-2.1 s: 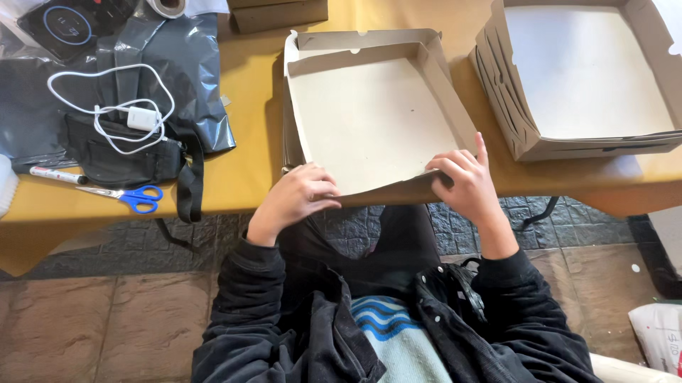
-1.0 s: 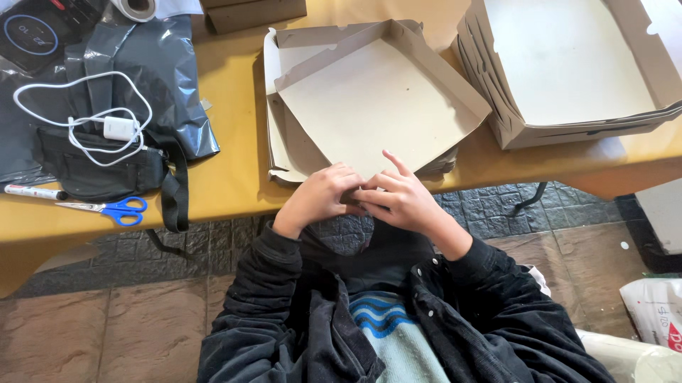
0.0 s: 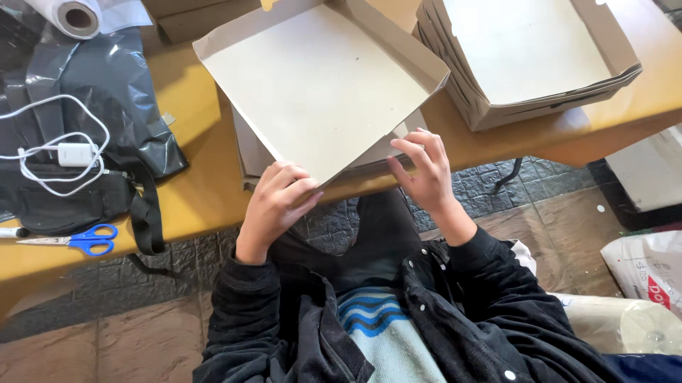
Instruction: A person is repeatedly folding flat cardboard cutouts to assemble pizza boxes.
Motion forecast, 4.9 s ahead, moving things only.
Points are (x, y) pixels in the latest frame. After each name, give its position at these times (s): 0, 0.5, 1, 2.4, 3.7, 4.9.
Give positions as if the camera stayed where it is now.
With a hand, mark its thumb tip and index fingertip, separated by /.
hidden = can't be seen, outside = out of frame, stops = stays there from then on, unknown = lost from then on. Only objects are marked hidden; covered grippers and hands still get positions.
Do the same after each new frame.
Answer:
brown cardboard pizza box tray: (320, 80) (411, 45) (517, 22) (534, 25) stops
brown cardboard pizza box tray: (256, 149) (256, 149) (256, 149) (256, 149) (316, 98) (319, 91)
left hand: (322, 191)/(318, 188) (384, 154)/(379, 152) (468, 105)/(465, 104) (407, 133)/(413, 104) (306, 171)/(308, 169) (301, 160)/(306, 157)
right hand: (388, 157)/(393, 141) (435, 134)/(473, 98) (498, 107)/(557, 74) (435, 122)/(440, 107) (400, 133)/(406, 120) (415, 124)/(419, 119)

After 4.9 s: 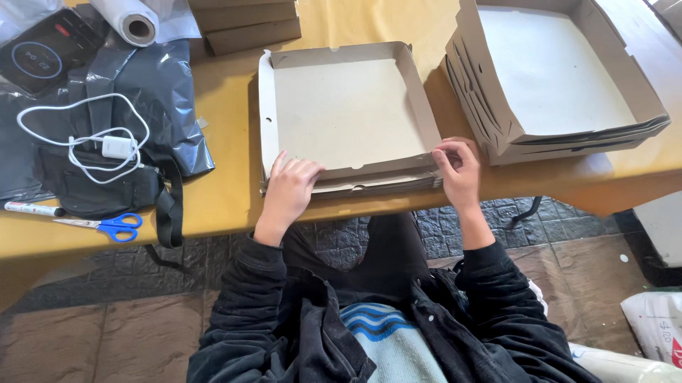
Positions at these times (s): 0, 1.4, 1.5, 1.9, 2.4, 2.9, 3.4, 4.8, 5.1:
left hand: (319, 173)/(324, 171) (323, 180)/(324, 177) (320, 180)/(321, 177) (303, 183)/(303, 181) (317, 202)/(317, 198) (350, 210)/(353, 201) (352, 196)/(347, 181) (351, 203)/(342, 185) (328, 192)/(324, 179)
right hand: (433, 150)/(437, 146) (433, 152)/(440, 148) (434, 151)/(441, 148) (422, 155)/(431, 149) (439, 147)/(443, 143) (412, 162)/(417, 144) (353, 201)/(341, 195) (344, 194)/(345, 182) (357, 206)/(362, 192)

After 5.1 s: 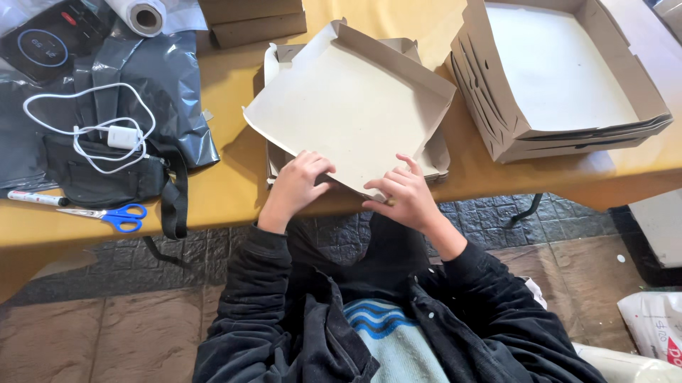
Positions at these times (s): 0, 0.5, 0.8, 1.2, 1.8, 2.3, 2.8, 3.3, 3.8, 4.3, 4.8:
brown cardboard pizza box tray: (352, 110) (369, 121) (361, 122) (364, 119) (370, 110) (372, 109) (373, 108) (358, 121) (357, 118) (364, 118) (367, 116)
left hand: (333, 187)/(329, 175) (296, 186)/(295, 184) (318, 201)/(315, 198) (355, 217)/(349, 209) (359, 211)/(353, 184) (357, 222)/(356, 186) (354, 206)/(348, 185) (319, 182)/(316, 174) (314, 194)/(310, 192) (341, 214)/(339, 193) (343, 217)/(346, 176)
right hand: (362, 202)/(368, 188) (430, 189)/(432, 184) (434, 170)/(434, 162) (400, 178)/(390, 166) (356, 205)/(346, 202) (352, 199)/(348, 195) (351, 201)/(350, 191) (389, 206)/(388, 199) (428, 173)/(424, 169) (363, 197)/(359, 191) (340, 203)/(318, 198)

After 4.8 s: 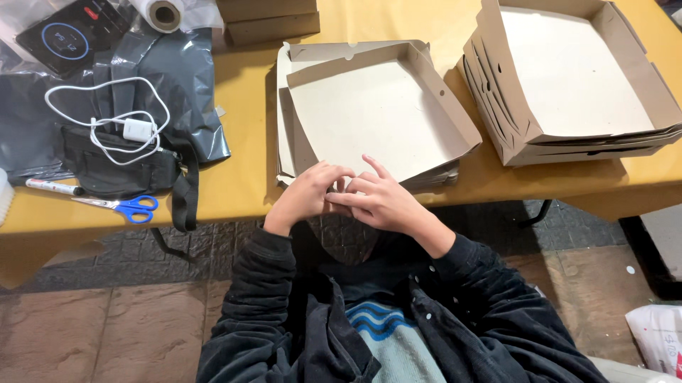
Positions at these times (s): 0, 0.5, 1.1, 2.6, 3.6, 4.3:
brown cardboard pizza box tray: (378, 117) (381, 118) (383, 115) (577, 57) (614, 64) (618, 66)
left hand: (351, 216)/(356, 176) (347, 224)/(355, 172) (351, 216)/(355, 174) (507, 136)/(501, 131) (570, 127)/(554, 122) (443, 150)/(449, 127)
right hand: (349, 203)/(327, 197) (345, 210)/(335, 202) (337, 194)/(333, 186) (509, 149)/(523, 134) (527, 148)/(539, 134) (463, 151)/(466, 138)

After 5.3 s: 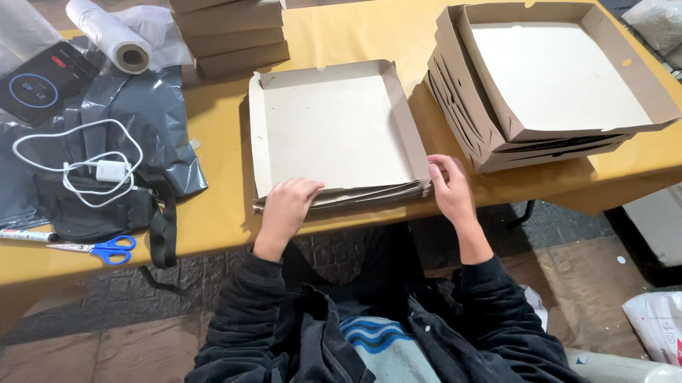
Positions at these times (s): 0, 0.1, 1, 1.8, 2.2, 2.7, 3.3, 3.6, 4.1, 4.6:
left hand: (322, 193)/(325, 191) (321, 194)/(325, 186) (324, 182)/(325, 179) (333, 185)/(335, 181) (335, 189)/(336, 186) (291, 214)/(291, 208) (341, 238)/(338, 229) (350, 232)/(353, 210) (353, 229)/(351, 204) (357, 230)/(349, 209)
right hand: (431, 168)/(428, 157) (434, 168)/(427, 157) (428, 161)/(433, 146) (421, 157)/(433, 152) (427, 154)/(435, 153) (444, 154)/(450, 155) (407, 167)/(416, 151) (378, 196)/(374, 179) (354, 228)/(346, 225) (346, 222)/(344, 216)

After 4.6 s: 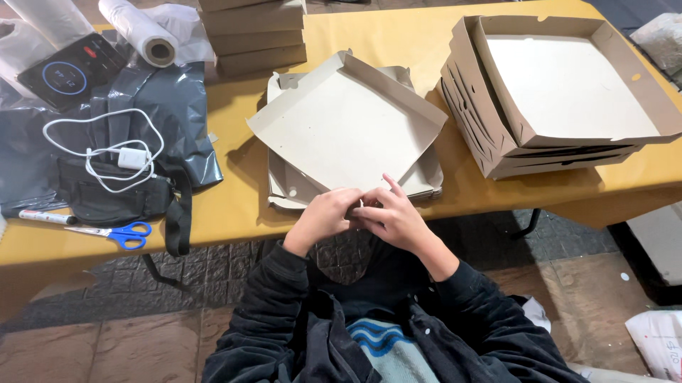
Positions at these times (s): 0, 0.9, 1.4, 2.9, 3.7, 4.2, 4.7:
brown cardboard pizza box tray: (348, 128) (348, 126) (348, 127) (354, 136) (351, 143) (356, 139) (358, 134)
left hand: (368, 227)/(361, 207) (366, 229)/(364, 206) (364, 224)/(361, 205) (328, 202)/(328, 196) (326, 224)/(324, 222) (360, 239)/(358, 225) (347, 229)/(352, 202)
right hand: (359, 219)/(357, 212) (365, 223)/(365, 215) (359, 217)/(362, 209) (375, 220)/(378, 206) (423, 184)/(420, 178) (382, 211)/(371, 204) (356, 228)/(348, 229)

